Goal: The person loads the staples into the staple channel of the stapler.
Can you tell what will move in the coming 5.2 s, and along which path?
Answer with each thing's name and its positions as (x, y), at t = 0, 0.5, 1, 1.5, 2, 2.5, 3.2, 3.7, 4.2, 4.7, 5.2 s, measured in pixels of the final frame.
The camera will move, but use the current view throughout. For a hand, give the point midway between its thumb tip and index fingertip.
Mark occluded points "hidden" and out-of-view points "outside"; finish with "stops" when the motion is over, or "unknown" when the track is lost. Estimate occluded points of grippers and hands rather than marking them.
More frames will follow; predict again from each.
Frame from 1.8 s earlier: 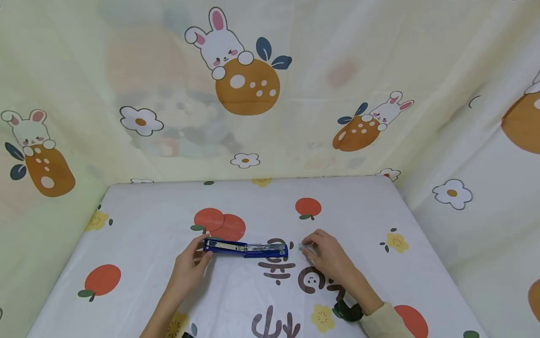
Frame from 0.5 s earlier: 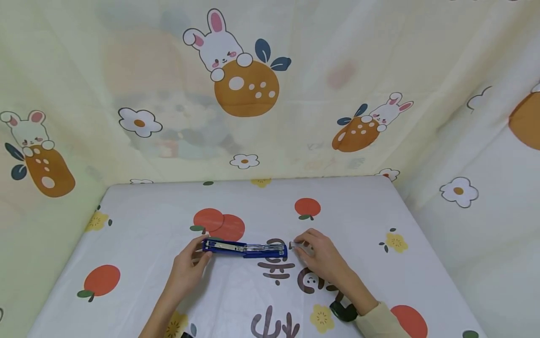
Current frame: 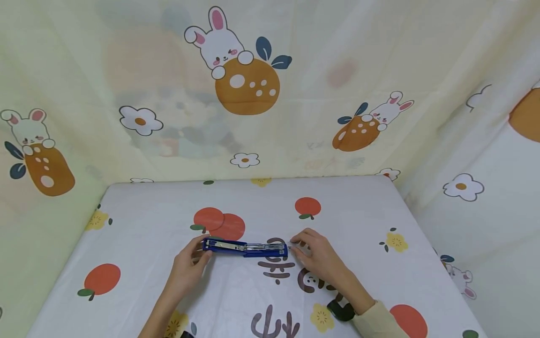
silver staple strip: (294, 244) (289, 245) (286, 244) (285, 245) (281, 245) stops
right hand: (299, 244) (296, 243) (294, 244) (293, 244) (289, 244) stops

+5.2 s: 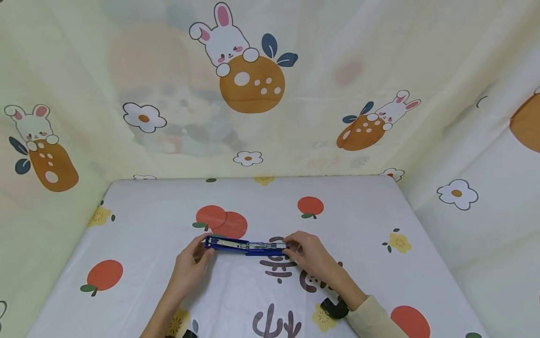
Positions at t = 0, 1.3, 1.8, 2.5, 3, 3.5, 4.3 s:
left hand: (224, 238) (224, 237) (225, 235) (228, 234) (233, 232) (239, 234) (245, 235)

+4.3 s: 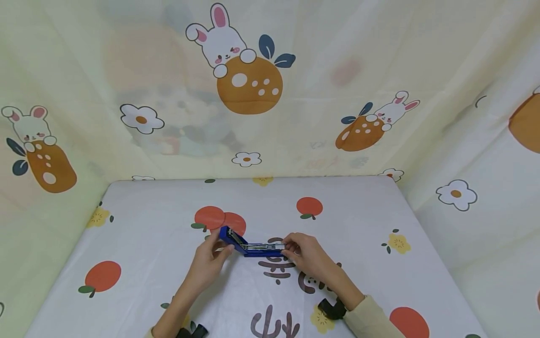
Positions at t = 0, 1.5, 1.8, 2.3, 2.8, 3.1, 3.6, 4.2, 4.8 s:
blue stapler: (251, 247) (254, 246) (255, 246) (256, 246) (258, 245) (260, 245) stops
left hand: (244, 236) (252, 238) (253, 238) (255, 239) (257, 238) (259, 239) (261, 239) stops

